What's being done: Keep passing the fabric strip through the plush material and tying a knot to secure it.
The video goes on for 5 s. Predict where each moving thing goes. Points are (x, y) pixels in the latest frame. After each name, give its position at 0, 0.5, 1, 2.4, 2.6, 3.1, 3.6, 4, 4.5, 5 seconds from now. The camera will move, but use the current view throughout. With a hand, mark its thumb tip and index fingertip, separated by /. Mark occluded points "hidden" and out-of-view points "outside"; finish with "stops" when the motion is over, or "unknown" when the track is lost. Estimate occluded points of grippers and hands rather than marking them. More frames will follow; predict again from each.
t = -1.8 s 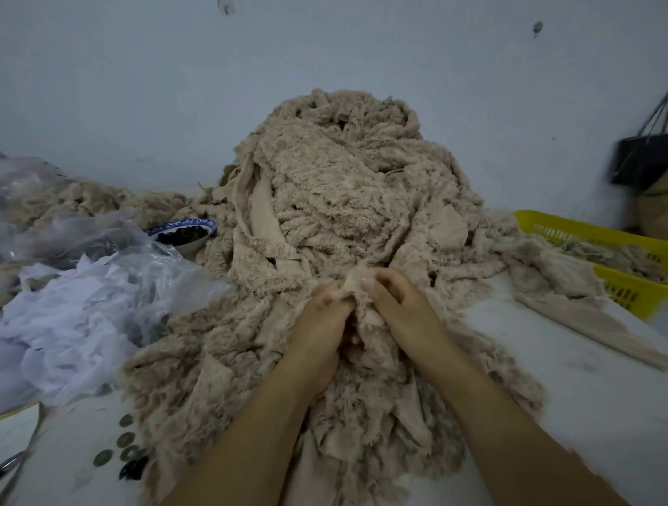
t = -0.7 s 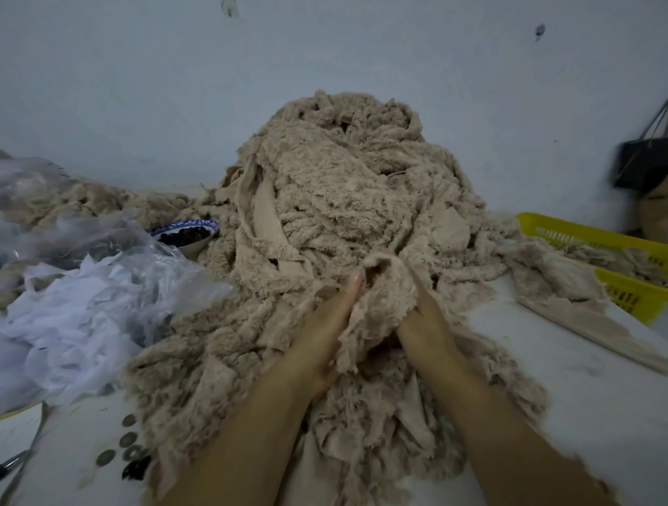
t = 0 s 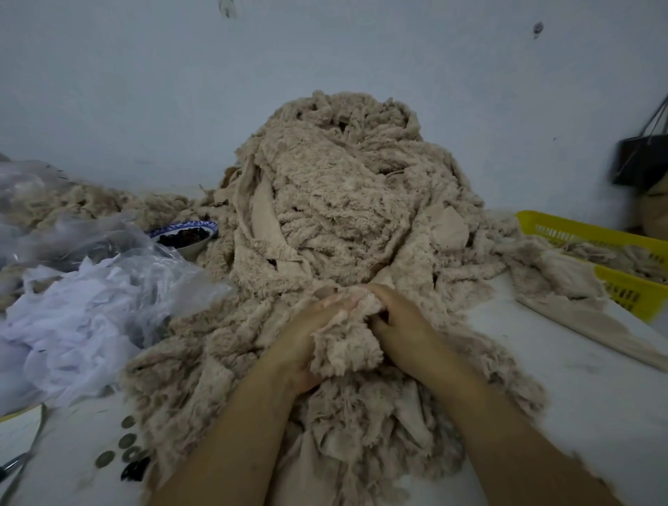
beige plush fabric piece: (350, 334) (349, 295) (351, 294) (329, 298) (334, 310) (351, 313) (406, 301) (379, 322) (375, 302) (350, 312)
right hand: (362, 314)/(341, 292) (426, 297)/(419, 275) (433, 318)/(434, 294) (396, 276)/(393, 252) (390, 262)/(361, 282) (411, 271)/(402, 265) (437, 261)/(435, 279) (429, 277)/(424, 267) (382, 270)/(367, 272) (355, 278)/(343, 280)

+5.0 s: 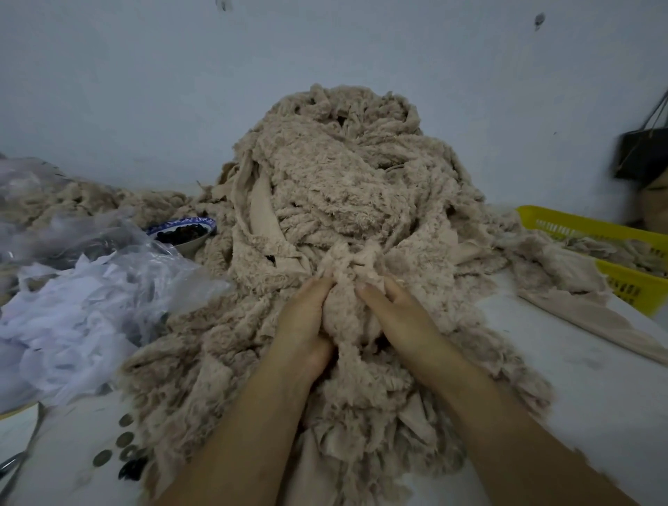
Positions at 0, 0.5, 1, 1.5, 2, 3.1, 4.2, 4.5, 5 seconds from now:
beige plush fabric piece: (350, 308) (380, 295) (357, 307) (369, 304) (329, 311) (374, 304) (375, 295) (363, 294) (344, 309)
left hand: (336, 270)/(347, 268) (357, 285)/(362, 287) (337, 246)/(365, 274) (354, 271)/(372, 285) (327, 274)/(336, 315) (308, 249)/(350, 259) (367, 293)/(367, 306) (336, 275)/(368, 280) (324, 260)/(351, 274)
right hand: (354, 273)/(342, 275) (393, 258)/(366, 275) (383, 261)/(360, 272) (437, 270)/(418, 277) (354, 285)/(345, 268) (388, 258)/(360, 274) (446, 250)/(419, 253) (425, 248)/(403, 250) (332, 300)/(344, 304)

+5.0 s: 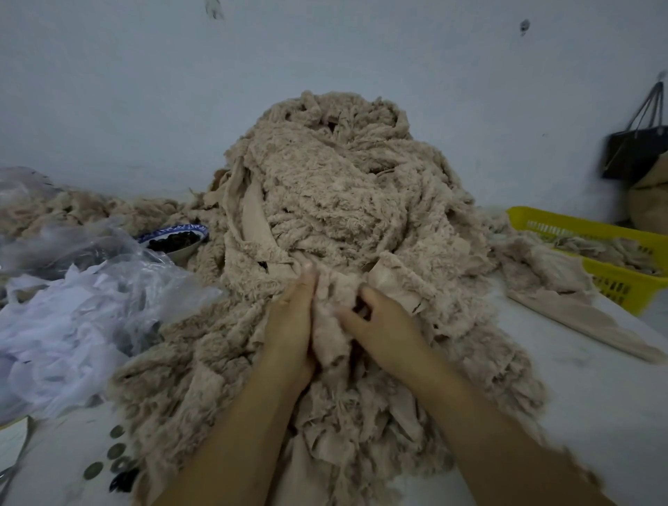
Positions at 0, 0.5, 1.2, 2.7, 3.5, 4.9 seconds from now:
beige plush fabric piece: (334, 313) (555, 248) (548, 264) stops
beige plush fabric piece: hidden (384, 295) (334, 291) (373, 300) (376, 294) (353, 274)
left hand: (314, 265)/(342, 278) (320, 283)/(343, 289) (297, 268)/(321, 271) (340, 314)/(339, 315) (342, 301)/(357, 308) (298, 265)/(280, 259)
right hand: (323, 304)/(335, 308) (417, 260)/(404, 269) (378, 279)/(387, 303) (440, 279)/(427, 286) (429, 267)/(419, 268) (400, 276)/(404, 270)

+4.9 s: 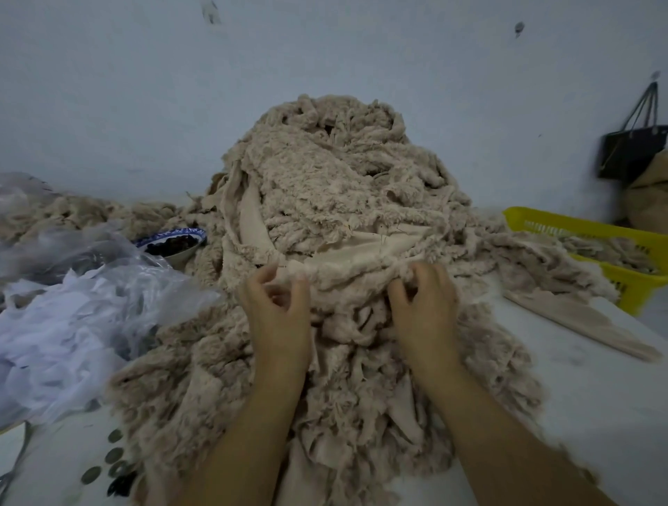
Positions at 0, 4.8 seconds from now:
beige plush fabric piece: (350, 276) (326, 329)
left hand: (294, 269)/(277, 263) (320, 288)/(330, 296)
right hand: (397, 278)/(401, 272) (406, 270)/(405, 294)

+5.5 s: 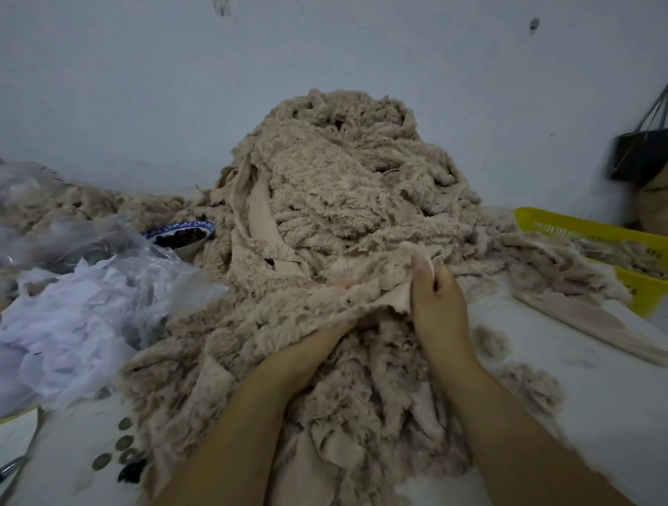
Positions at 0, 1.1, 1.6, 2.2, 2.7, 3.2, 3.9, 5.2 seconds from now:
beige plush fabric piece: (350, 297) (359, 296) (355, 285) (493, 226) (483, 267) stops
beige plush fabric strip: hidden hidden hidden (385, 280) (364, 284) (357, 276) (328, 314) (362, 280)
left hand: (364, 311)/(361, 302) (320, 264)/(339, 276) (373, 288)/(371, 276) (385, 309)/(375, 293) (341, 285)/(353, 295) (338, 281)/(348, 296) (310, 265)/(349, 272) (310, 265)/(343, 274)
right hand: (421, 259)/(423, 290) (381, 271)/(370, 291) (370, 266)/(374, 259) (450, 262)/(431, 268) (357, 290)/(364, 309) (338, 308)/(346, 304) (338, 302)/(331, 291) (400, 286)/(392, 260)

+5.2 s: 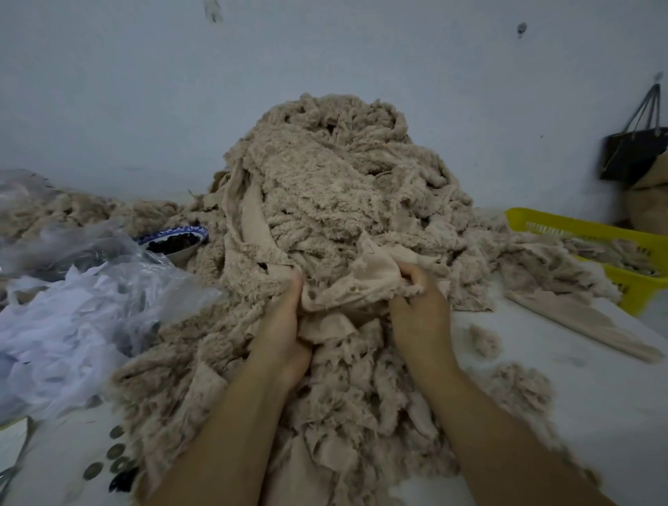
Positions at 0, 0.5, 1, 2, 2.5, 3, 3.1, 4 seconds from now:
beige plush fabric strip: (355, 284) (356, 286) (347, 300) (323, 296) (348, 290) (348, 275) (334, 275) (345, 294)
left hand: (302, 269)/(336, 278) (358, 281)/(363, 293) (327, 293)/(331, 297) (290, 263)/(327, 272) (290, 276)/(297, 275) (338, 278)/(343, 281) (327, 268)/(338, 272) (268, 284)/(282, 264)
right hand: (392, 288)/(384, 262) (366, 299)/(354, 267) (364, 301)/(356, 269) (313, 308)/(316, 274) (377, 265)/(367, 265) (380, 254)/(361, 248) (338, 280)/(334, 282) (427, 246)/(429, 269)

